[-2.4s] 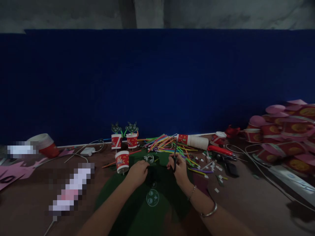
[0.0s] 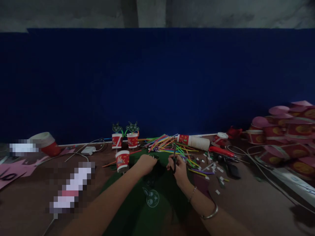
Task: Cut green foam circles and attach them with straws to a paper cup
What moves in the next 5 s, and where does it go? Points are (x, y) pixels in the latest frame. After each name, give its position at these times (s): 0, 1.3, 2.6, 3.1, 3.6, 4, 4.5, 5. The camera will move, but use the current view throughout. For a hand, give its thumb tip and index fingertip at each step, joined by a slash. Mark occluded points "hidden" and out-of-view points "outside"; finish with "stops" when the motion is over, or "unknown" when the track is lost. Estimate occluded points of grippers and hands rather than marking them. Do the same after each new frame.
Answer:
red paper cup with straw arms: (123, 161) (123, 161) (123, 155) (144, 159) (144, 165) (144, 167) (144, 165) (142, 166)
black scissors: (175, 159) (166, 162) (157, 164) (155, 176) stops
right hand: (169, 157)/(170, 158) (168, 166)/(167, 163) (159, 166)/(159, 169) (153, 152)/(148, 146) (144, 159)/(144, 160) (144, 160)/(142, 156) (145, 157)/(144, 160) (145, 159)/(144, 160)

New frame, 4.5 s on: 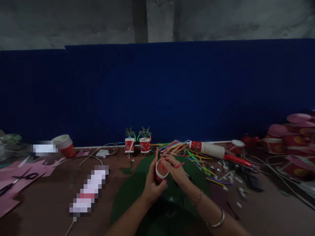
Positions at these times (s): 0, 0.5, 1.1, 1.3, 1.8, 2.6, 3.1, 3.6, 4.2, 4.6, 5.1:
red paper cup with straw arms: (161, 170) (159, 170) (164, 179) (166, 182) (165, 178) (148, 167) (146, 166) stops
small translucent green cutout: (166, 187) (166, 187) (166, 187) (166, 187) (166, 187) (166, 187) (164, 185) (166, 180) (164, 175) stops
left hand: (166, 178)/(158, 159) (167, 175)/(158, 158) (154, 165)/(158, 160) (158, 168)/(162, 162) (169, 177)/(160, 156) (146, 158)/(139, 155) (144, 159)/(138, 161) unknown
right hand: (162, 161)/(161, 164) (162, 164)/(160, 164) (164, 162)/(165, 167) (165, 163)/(166, 169) (164, 163)/(164, 168) (168, 159)/(166, 163) (167, 186)/(165, 183) (167, 178)/(166, 179) (166, 174)/(166, 175) (166, 169)/(167, 173) (191, 157)/(187, 158)

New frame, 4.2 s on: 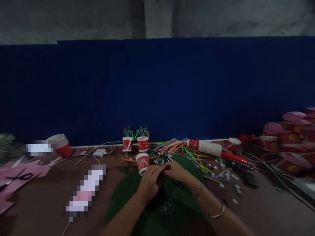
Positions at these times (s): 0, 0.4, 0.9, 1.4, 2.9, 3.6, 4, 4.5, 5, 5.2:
thin white tape roll: hidden hidden (178, 156) (178, 156) (177, 155) (164, 162) (168, 162) stops
left hand: (163, 177)/(166, 168) (161, 175)/(164, 166) (163, 175)/(165, 168) (163, 176)/(165, 169) (159, 173)/(163, 173) (158, 172)/(162, 161) (162, 173)/(164, 166) (162, 174)/(165, 165) (160, 171)/(162, 170) (160, 171)/(161, 171)
right hand: (164, 173)/(163, 174) (164, 168)/(165, 172) (189, 156)/(185, 157) (189, 161)/(186, 161) (185, 152)/(185, 153) (165, 166)/(164, 169) (168, 171)/(163, 166) (167, 171)/(163, 167) (166, 171)/(161, 169) (166, 171)/(161, 170)

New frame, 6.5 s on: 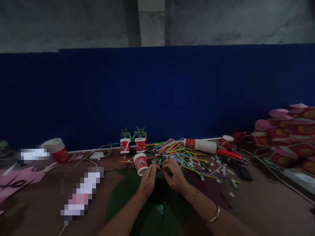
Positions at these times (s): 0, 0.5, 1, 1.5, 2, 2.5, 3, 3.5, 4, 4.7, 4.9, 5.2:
left hand: (156, 167)/(161, 169) (157, 172)/(152, 155) (156, 170)/(154, 157) (160, 174)/(162, 163) (160, 169)/(160, 162) (160, 169)/(161, 164) (161, 171)/(163, 164) (160, 170)/(162, 164) (161, 171)/(160, 173) stops
right hand: (165, 171)/(163, 172) (162, 173)/(163, 166) (164, 171)/(164, 165) (165, 169)/(165, 163) (165, 166)/(165, 168) (165, 167)/(164, 170) (164, 168)/(163, 169) (164, 168)/(163, 164) (164, 166)/(164, 170) (163, 169)/(160, 170) (164, 169)/(160, 170) (165, 167)/(162, 169)

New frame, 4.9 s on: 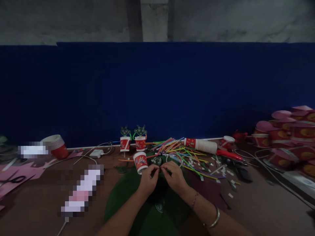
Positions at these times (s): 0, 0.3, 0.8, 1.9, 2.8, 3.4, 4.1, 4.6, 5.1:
red paper cup with straw arms: (140, 161) (140, 161) (140, 161) (140, 161) (142, 159) (144, 157) (148, 158) (152, 160) (159, 165)
right hand: (164, 168)/(160, 170) (165, 167)/(162, 169) (164, 169)/(161, 170) (165, 167)/(164, 169) (167, 162)/(169, 163) (170, 159)/(170, 158) (171, 157)/(172, 155) (174, 155)/(176, 154) (176, 152)/(178, 149)

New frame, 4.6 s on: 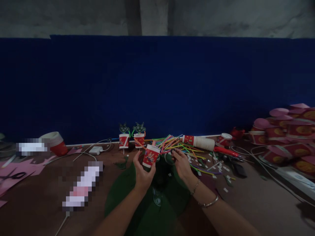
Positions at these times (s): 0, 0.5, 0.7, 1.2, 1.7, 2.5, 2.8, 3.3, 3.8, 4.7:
red paper cup with straw arms: (151, 157) (157, 161) (159, 163) (159, 163) (158, 163) (144, 159) (144, 157) (143, 155) stops
large translucent green disc: (157, 199) (157, 199) (157, 199) (157, 199) (157, 199) (158, 196) (159, 198) (159, 168) (156, 164) (156, 164)
left hand: (153, 163)/(140, 151) (160, 170)/(145, 151) (161, 172)/(148, 151) (161, 173)/(148, 152) (161, 171)/(146, 150) (148, 159)/(133, 148) (148, 160)/(136, 148) (155, 166)/(156, 164) (151, 162)/(152, 158) (154, 163)/(154, 158)
right hand: (172, 152)/(174, 151) (174, 149)/(176, 146) (173, 150)/(174, 148) (172, 149)/(172, 150) (172, 150)/(172, 151) (160, 198)/(157, 187) (161, 199)/(159, 192) (161, 167)/(160, 168) (169, 161)/(166, 160) (164, 159)/(165, 162)

